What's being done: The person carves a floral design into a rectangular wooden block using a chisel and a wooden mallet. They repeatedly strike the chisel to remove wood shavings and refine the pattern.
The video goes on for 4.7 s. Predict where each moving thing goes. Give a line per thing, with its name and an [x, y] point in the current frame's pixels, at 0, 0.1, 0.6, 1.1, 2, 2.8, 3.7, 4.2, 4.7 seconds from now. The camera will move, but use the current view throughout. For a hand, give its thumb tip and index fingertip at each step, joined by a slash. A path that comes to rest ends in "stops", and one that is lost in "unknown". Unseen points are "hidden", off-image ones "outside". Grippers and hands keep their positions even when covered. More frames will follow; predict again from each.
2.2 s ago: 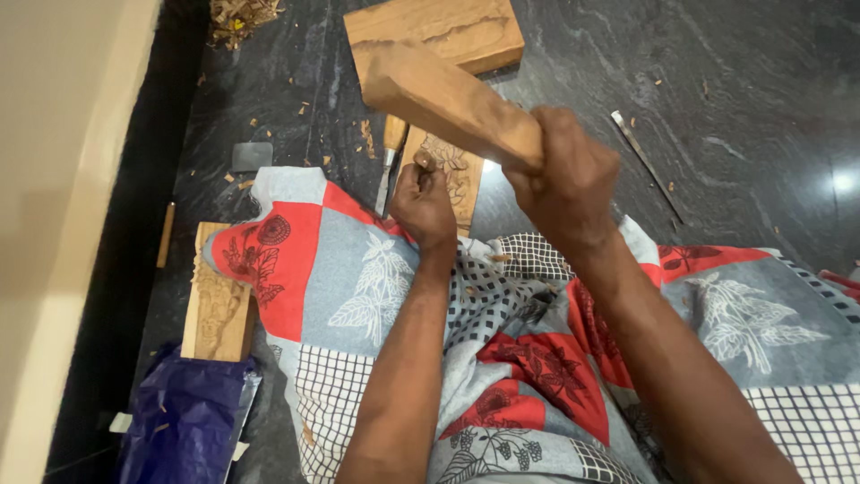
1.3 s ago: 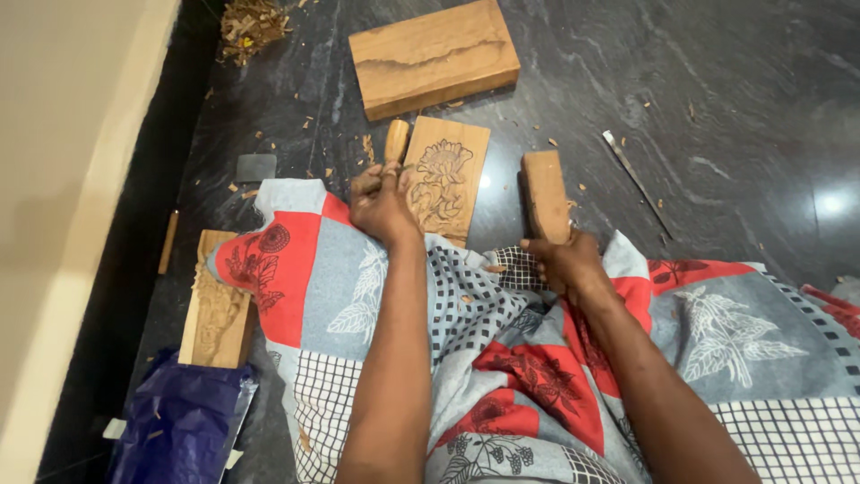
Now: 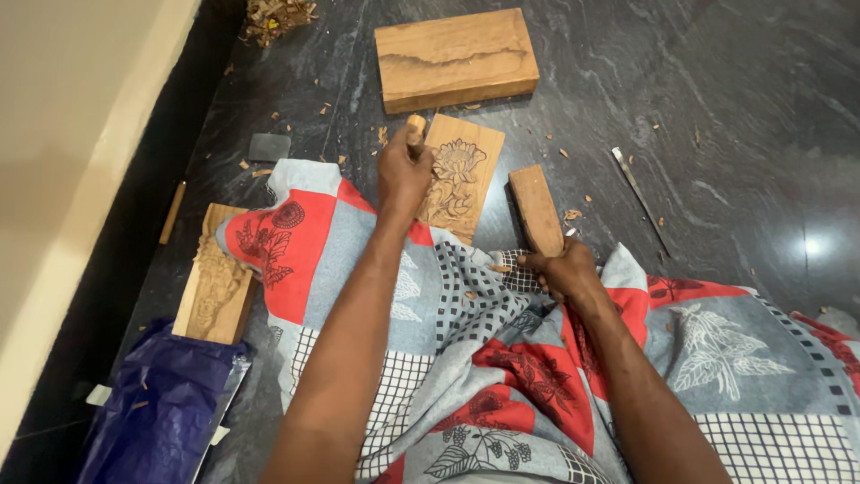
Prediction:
wooden mallet: [537, 215] [538, 216] [536, 215] [537, 216] [536, 214] [535, 211] [491, 184] [544, 188] [550, 222]
chisel with dark brown handle: [417, 151] [414, 150] [419, 138] [418, 144] [429, 168] [439, 178] [437, 182] [406, 139] [430, 134]
left hand: [430, 150]/[417, 130] [426, 149]/[407, 119] [441, 144]/[420, 119] [433, 150]/[429, 146] [437, 170]/[437, 160] [446, 186]/[452, 171] [455, 186]/[453, 173] [419, 138]/[413, 141] [442, 141]/[441, 130]
right hand: [523, 261]/[533, 262] [522, 260]/[531, 258] [521, 259]/[532, 258] [521, 261]/[532, 259] [522, 259]/[533, 257] [525, 251]/[543, 247] [514, 218]/[540, 195] [542, 244]/[577, 228] [535, 262]/[545, 265]

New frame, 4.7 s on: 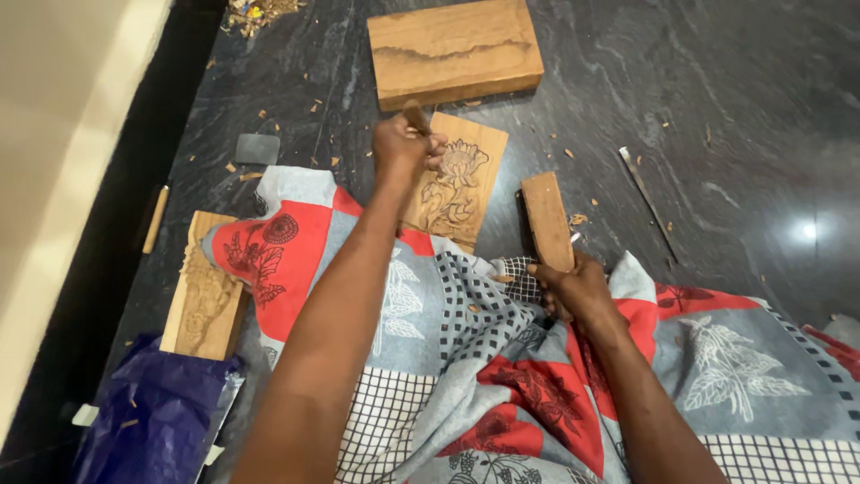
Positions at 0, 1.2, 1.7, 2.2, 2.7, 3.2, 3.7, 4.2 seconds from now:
left hand: [434, 136]/[433, 124] [443, 149]/[441, 135] [444, 154]/[444, 142] stops

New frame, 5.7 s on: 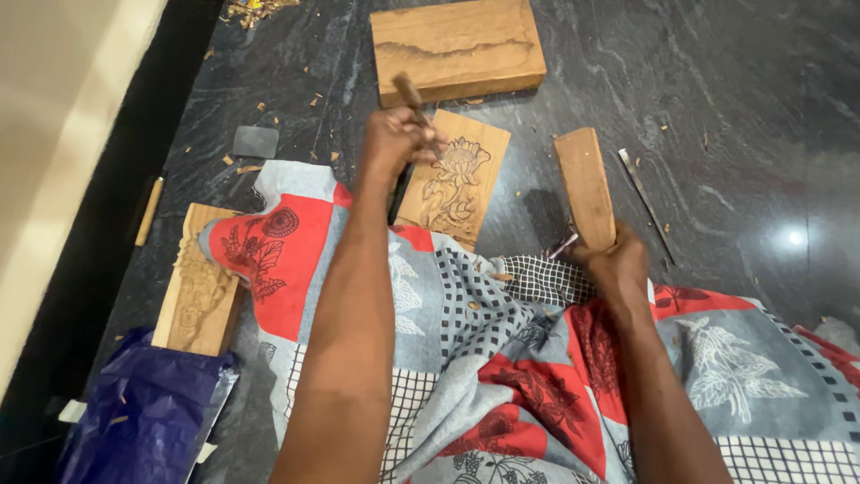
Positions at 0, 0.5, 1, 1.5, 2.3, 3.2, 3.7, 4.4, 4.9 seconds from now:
wooden mallet: [587, 192] [575, 190] [574, 148] [540, 67] [568, 183] [584, 129] [549, 127] [575, 181] [573, 183]
chisel with dark brown handle: [418, 110] [442, 125] [445, 129] [455, 137] [442, 126] [467, 145] [444, 127] [455, 127] [455, 127]
left hand: [429, 133]/[432, 126] [444, 151]/[451, 142] [444, 155]/[451, 148] [447, 163]/[453, 160] [440, 153]/[447, 148] [445, 156]/[461, 159] [439, 154]/[442, 150] [446, 158]/[460, 148] [445, 157]/[456, 152]
right hand: [569, 249]/[594, 226] [561, 245]/[577, 221] [560, 212]/[585, 190] [540, 130]/[574, 96] [559, 242]/[586, 221] [549, 199]/[582, 177] [556, 194]/[585, 166] [561, 239]/[586, 214] [559, 241]/[583, 218]

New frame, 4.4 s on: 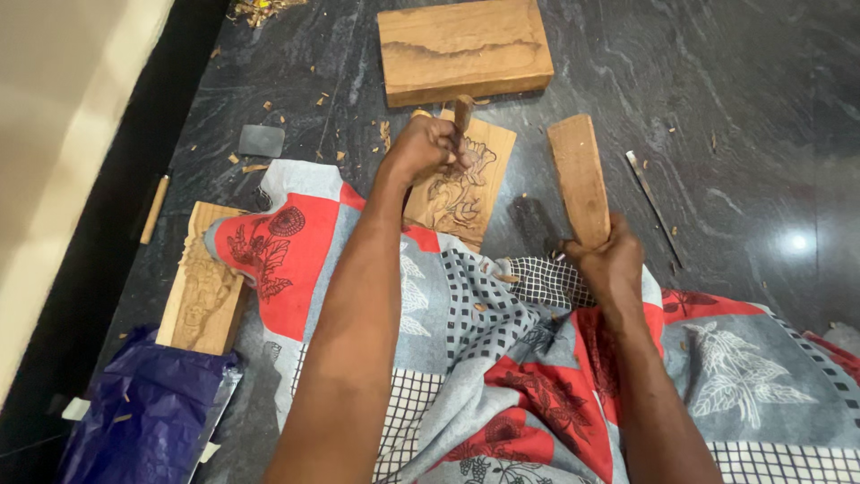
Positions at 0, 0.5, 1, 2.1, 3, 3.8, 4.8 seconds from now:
wooden mallet: [580, 184] [578, 186] [588, 157] [619, 115] [553, 223] [551, 222] [567, 196]
chisel with dark brown handle: [460, 128] [460, 127] [470, 133] [437, 118] [437, 108] [435, 126] [460, 132]
left hand: [450, 159]/[464, 149] [449, 158]/[461, 152] [455, 160]/[462, 159] [433, 133]/[437, 134] [447, 126]/[449, 117] [446, 147]/[446, 135] [450, 151]/[463, 151]
right hand: [565, 242]/[590, 218] [563, 244]/[588, 222] [564, 217]/[593, 194] [594, 187]/[629, 156] [539, 274]/[550, 267] [537, 273]/[549, 262] [551, 252]/[574, 224]

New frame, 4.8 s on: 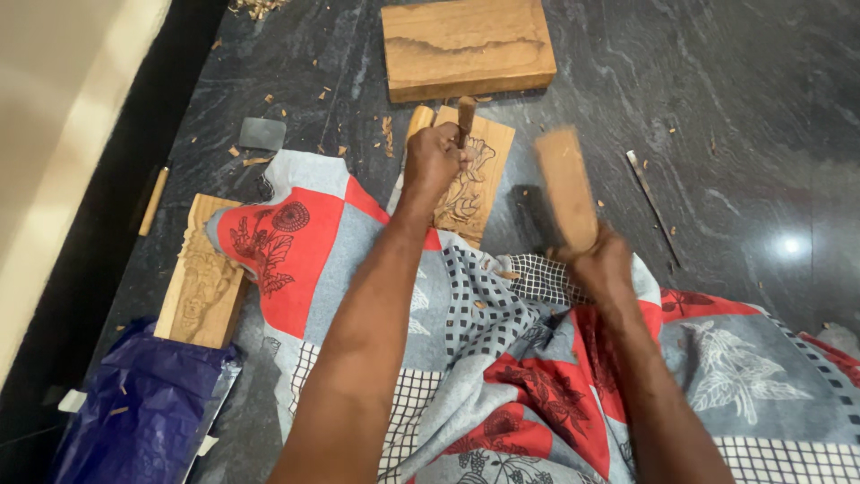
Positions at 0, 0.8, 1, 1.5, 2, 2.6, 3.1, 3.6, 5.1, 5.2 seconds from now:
wooden mallet: [568, 192] [497, 91] [507, 95] [605, 181] [590, 185] [586, 184] [565, 58] [613, 134] [555, 219] [556, 219]
chisel with dark brown handle: [464, 126] [465, 129] [467, 127] [448, 119] [456, 121] [460, 123] [485, 124] [459, 127] [466, 133] [469, 134]
left hand: [453, 145]/[466, 145] [457, 144]/[467, 139] [462, 147]/[462, 145] [453, 143]/[460, 131] [458, 146]/[466, 132] [462, 147]/[467, 135] [471, 150]/[483, 147] [455, 154]/[463, 143] [468, 151]/[477, 140] [474, 154]/[478, 144]
right hand: [552, 248]/[575, 220] [557, 119]/[559, 91] [564, 129]/[568, 111] [594, 244]/[618, 220] [576, 246]/[603, 222] [575, 247]/[600, 225] [586, 109]/[605, 83] [595, 206]/[621, 172] [552, 272]/[568, 257] [552, 272]/[567, 257]

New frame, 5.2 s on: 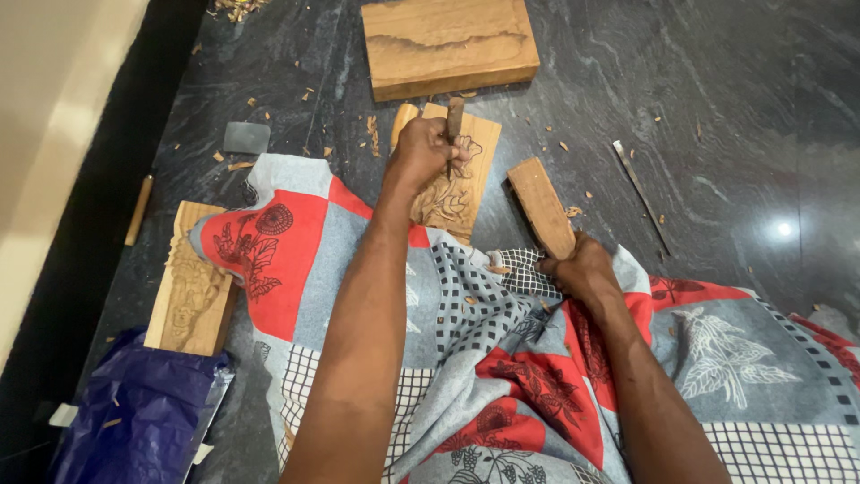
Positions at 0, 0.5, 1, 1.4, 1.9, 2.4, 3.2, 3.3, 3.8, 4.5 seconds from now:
wooden mallet: [543, 211] [560, 188] [579, 98] [586, 172] [588, 165] [587, 163] [576, 96] [542, 140] [539, 223] [538, 221]
chisel with dark brown handle: [453, 130] [470, 135] [463, 135] [449, 128] [460, 131] [464, 132] [481, 145] [482, 149] [412, 145] [414, 157]
left hand: [458, 151]/[462, 140] [464, 153]/[462, 151] [453, 147]/[458, 150] [450, 146]/[458, 137] [460, 150]/[463, 148] [463, 147]/[466, 143] [470, 161]/[470, 153] [470, 161]/[474, 157] [420, 145]/[421, 140] [421, 153]/[416, 146]
right hand: [541, 264]/[556, 249] [542, 237]/[566, 202] [560, 179]/[594, 145] [570, 238]/[597, 212] [568, 231]/[593, 207] [566, 229]/[591, 203] [555, 182]/[582, 147] [561, 206]/[588, 169] [532, 276]/[541, 262] [530, 275]/[542, 262]

